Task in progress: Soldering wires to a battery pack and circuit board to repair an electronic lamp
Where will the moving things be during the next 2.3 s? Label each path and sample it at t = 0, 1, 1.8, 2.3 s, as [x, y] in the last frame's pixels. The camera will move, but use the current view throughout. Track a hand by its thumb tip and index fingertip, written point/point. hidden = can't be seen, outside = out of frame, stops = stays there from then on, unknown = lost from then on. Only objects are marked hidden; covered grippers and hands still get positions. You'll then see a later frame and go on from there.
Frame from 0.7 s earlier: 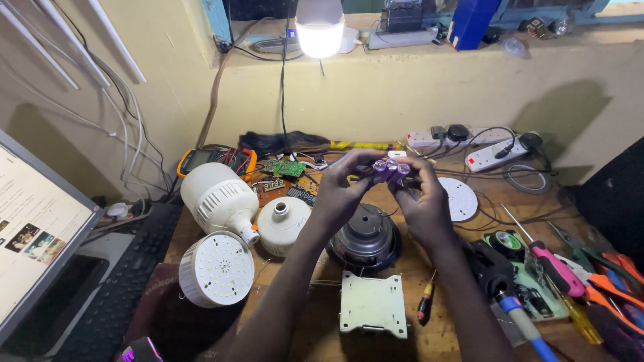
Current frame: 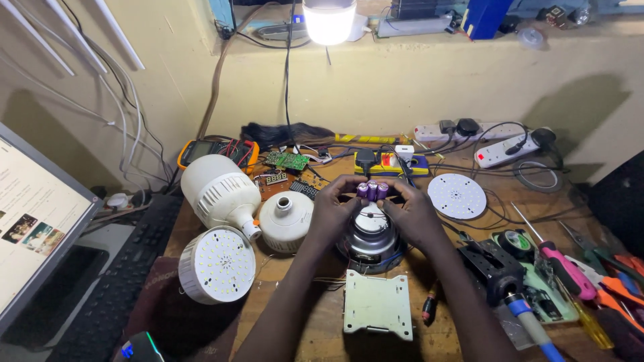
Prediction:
thin wire: [382, 262] [410, 246] [393, 216] [406, 212]
left hand: [367, 202]/[366, 181] [344, 240]/[347, 231] [390, 225]/[392, 213] [404, 221]/[402, 209]
right hand: [381, 202]/[375, 181] [414, 214]/[414, 191] [401, 221]/[398, 210] [405, 208]/[414, 212]

